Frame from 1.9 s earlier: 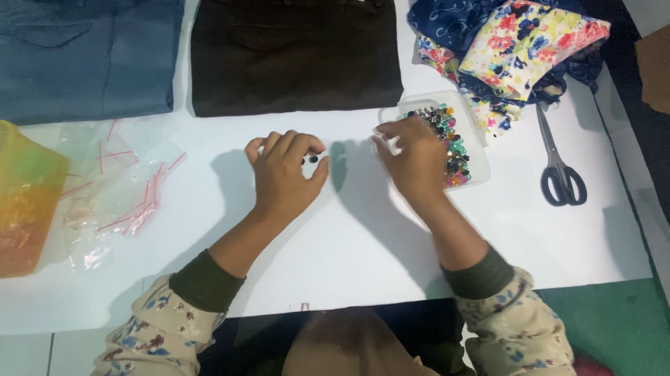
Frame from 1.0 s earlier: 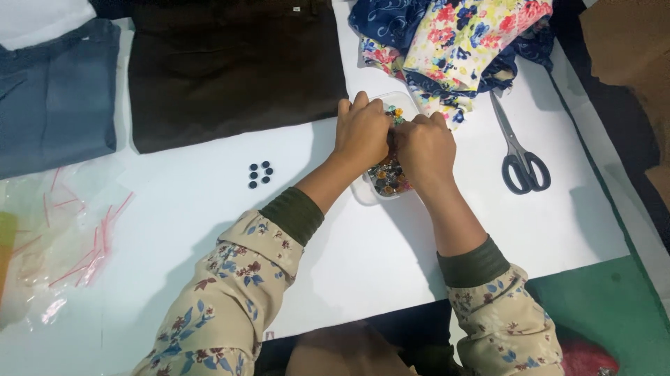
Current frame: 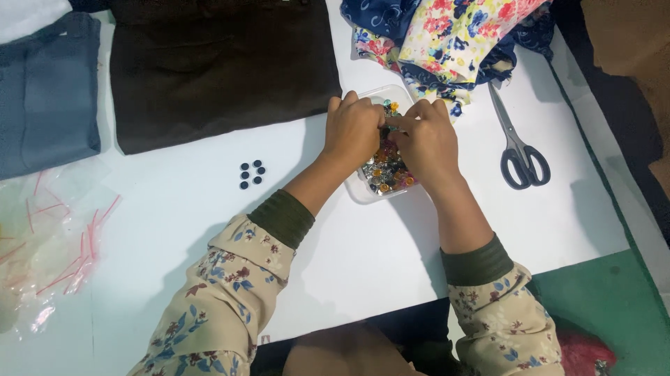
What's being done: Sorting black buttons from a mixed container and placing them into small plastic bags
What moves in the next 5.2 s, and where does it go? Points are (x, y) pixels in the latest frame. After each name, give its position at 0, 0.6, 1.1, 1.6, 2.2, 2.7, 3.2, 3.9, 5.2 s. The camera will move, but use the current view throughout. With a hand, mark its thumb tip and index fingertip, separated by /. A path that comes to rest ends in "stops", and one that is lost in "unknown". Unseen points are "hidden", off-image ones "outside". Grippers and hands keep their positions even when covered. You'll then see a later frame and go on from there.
small clear zip bag: hidden hidden hidden hidden hidden hidden hidden (28, 258) (2, 237)
black button: hidden hidden hidden (384, 126) (248, 189) stops
black button: hidden hidden hidden hidden (289, 183) (258, 188) stops
left hand: (375, 128)/(377, 128) (371, 129)/(377, 122) (372, 131)/(379, 123) (379, 133)/(382, 119) (243, 195)/(237, 190) (241, 204)/(227, 192) (62, 204)/(41, 197) (48, 289)/(28, 248) outside
right hand: (397, 134)/(391, 121) (395, 134)/(392, 128) (390, 137)/(390, 129) (393, 142)/(392, 130) (289, 186)/(282, 181) (253, 195)/(247, 182) (165, 222)/(139, 219) (57, 270)/(47, 249) (34, 209)/(33, 206)

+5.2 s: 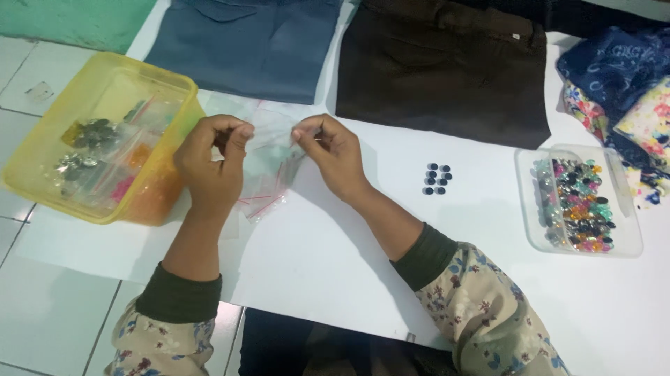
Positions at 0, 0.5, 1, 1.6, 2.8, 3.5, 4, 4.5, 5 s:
small clear zip bag: (270, 144) (377, 143) (428, 162) (417, 170) (410, 173) stops
black button: (430, 182) (430, 182) (430, 182) (430, 182) (430, 182) (430, 182) (430, 182) (429, 182) (423, 169)
black button: (428, 191) (428, 191) (428, 191) (428, 191) (428, 191) (432, 176) hidden hidden hidden
left hand: (249, 122)/(245, 128) (363, 161)/(343, 116) (439, 168)/(429, 169) (410, 162)/(405, 166) (425, 186)/(428, 156) (432, 184)/(422, 153) stops
right hand: (295, 132)/(293, 129) (378, 151)/(375, 131) (444, 163)/(465, 126) (440, 170)/(437, 164) (437, 171)/(436, 163) (440, 177)/(437, 171) (447, 164)/(443, 157) (438, 186)/(433, 180) (430, 172)/(426, 165)

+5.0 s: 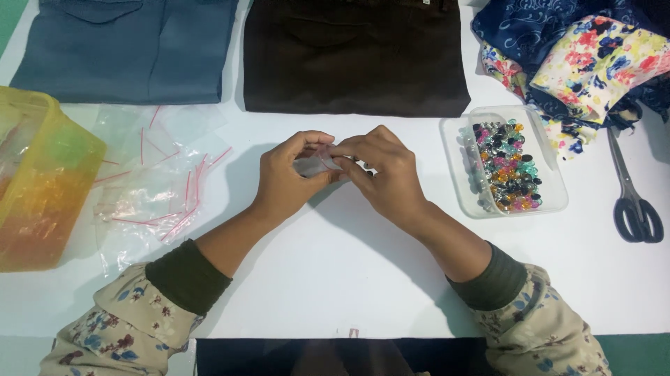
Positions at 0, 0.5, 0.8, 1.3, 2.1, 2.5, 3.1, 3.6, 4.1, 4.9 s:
black button: (358, 151) (358, 152) (358, 152) (327, 153) hidden hidden hidden hidden hidden hidden
black button: hidden hidden hidden (371, 151) (371, 151) (371, 151) (371, 151) (371, 151) (371, 151) (336, 157)
black button: (356, 159) (356, 159) (356, 159) (355, 152) (352, 140) hidden hidden hidden hidden hidden
black button: (368, 175) (368, 175) (368, 175) (368, 175) (368, 175) (368, 175) (366, 174) (334, 157) hidden hidden
right hand: (338, 158)/(329, 151) (362, 148)/(357, 137) (363, 153)/(359, 147) (342, 145)/(338, 139) (352, 145)/(350, 135) (363, 155)/(362, 149) (376, 172)/(371, 172) (341, 160)/(331, 152) (383, 145)/(376, 135) (337, 160)/(336, 153)

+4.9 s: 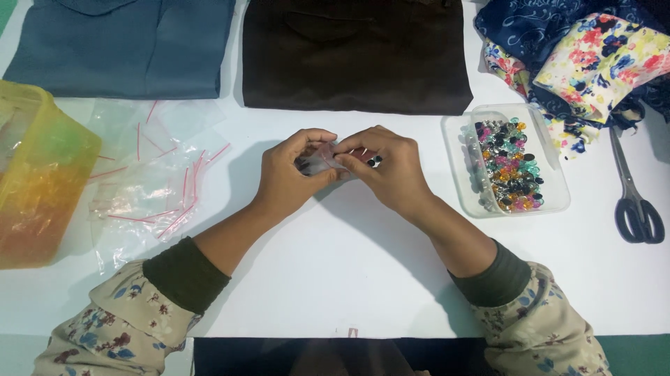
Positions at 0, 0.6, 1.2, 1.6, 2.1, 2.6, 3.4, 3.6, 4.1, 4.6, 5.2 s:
small clear zip bag: (318, 159) (318, 159) (319, 159) (318, 159) (318, 158) (317, 159) (267, 172) (191, 208) outside hidden hidden
black button: (378, 159) (378, 159) (338, 153) hidden hidden hidden hidden hidden hidden hidden hidden
black button: (372, 163) (372, 163) (370, 163) (368, 162) (365, 150) (329, 151) hidden hidden hidden hidden hidden
left hand: (348, 169)/(335, 141) (349, 173)/(333, 140) (350, 171)/(334, 140) (349, 172)/(334, 140) (349, 171)/(334, 141) (344, 166)/(334, 140) (277, 168)/(285, 187) (202, 210)/(223, 212) outside outside (171, 96)/(175, 120)
right hand: (337, 157)/(335, 149) (386, 161)/(378, 153) (343, 158)/(337, 143) (374, 167)/(368, 160) (370, 157)/(364, 148) (349, 155)/(332, 150) (264, 167)/(259, 153) (194, 188)/(174, 173) outside (7, 122)/(16, 129) (404, 103)/(366, 95)

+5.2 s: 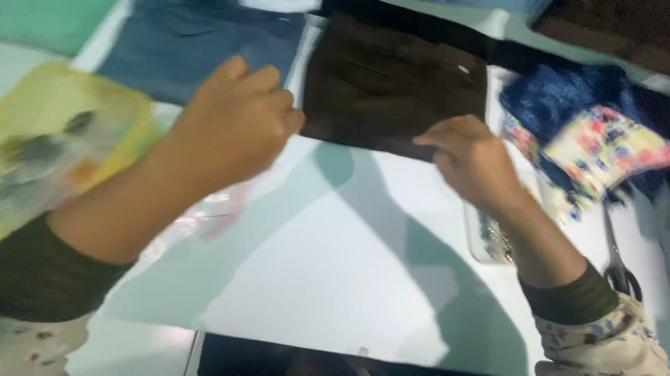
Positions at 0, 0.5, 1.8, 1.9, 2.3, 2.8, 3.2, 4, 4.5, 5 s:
black button: hidden hidden hidden hidden (443, 196) (376, 180) stops
black button: hidden hidden hidden hidden (517, 214) (391, 183) (386, 179) stops
left hand: (274, 117)/(272, 135) (505, 214)/(501, 215) (515, 241)/(514, 230) (518, 238)/(518, 229) (435, 204)/(440, 194) (370, 184)/(371, 178) (382, 185)/(386, 171) (510, 235)/(519, 232) (508, 231)/(513, 228) (503, 208)/(512, 199)
right hand: (449, 152)/(418, 140) (565, 215)/(554, 199) (537, 246)/(534, 234) (538, 247)/(535, 234) (516, 221)/(517, 208) (395, 189)/(396, 183) (419, 197)/(421, 184) (546, 245)/(541, 234) (545, 246)/(543, 237) (552, 223)/(557, 218)

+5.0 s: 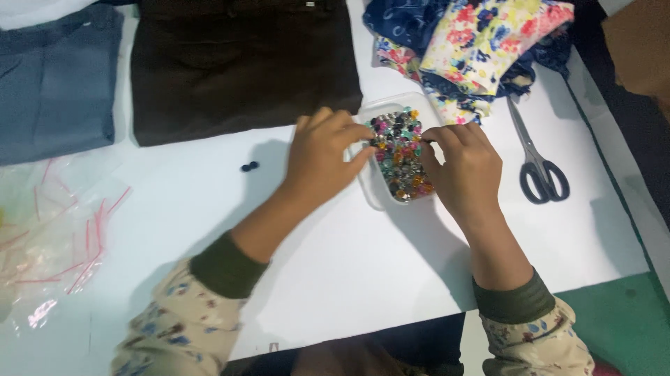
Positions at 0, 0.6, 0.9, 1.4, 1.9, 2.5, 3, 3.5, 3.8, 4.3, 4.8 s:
black button: (374, 142) (240, 180) stops
black button: (424, 139) (257, 178) stops
black button: hidden hidden hidden hidden hidden hidden hidden hidden (282, 160) (241, 190) (235, 189)
black button: hidden hidden hidden hidden hidden hidden hidden (403, 111) (304, 153) (252, 186) (248, 187)
left hand: (367, 151)/(369, 138) (235, 188)/(234, 180) (238, 186)/(237, 178) (269, 177)/(262, 158) (388, 132)/(392, 129) (381, 136)/(386, 133) (386, 138)/(389, 133) (384, 133)/(388, 131) (280, 163)/(281, 160) (234, 191)/(235, 189) (234, 194)/(229, 178)
right hand: (427, 146)/(427, 140) (263, 179)/(258, 178) (258, 179)/(255, 179) (342, 128)/(339, 122) (406, 123)/(397, 120) (408, 135)/(400, 129) (410, 133)/(402, 131) (401, 123)/(407, 108) (314, 155)/(307, 145) (255, 192)/(259, 181) (260, 183)/(257, 175)

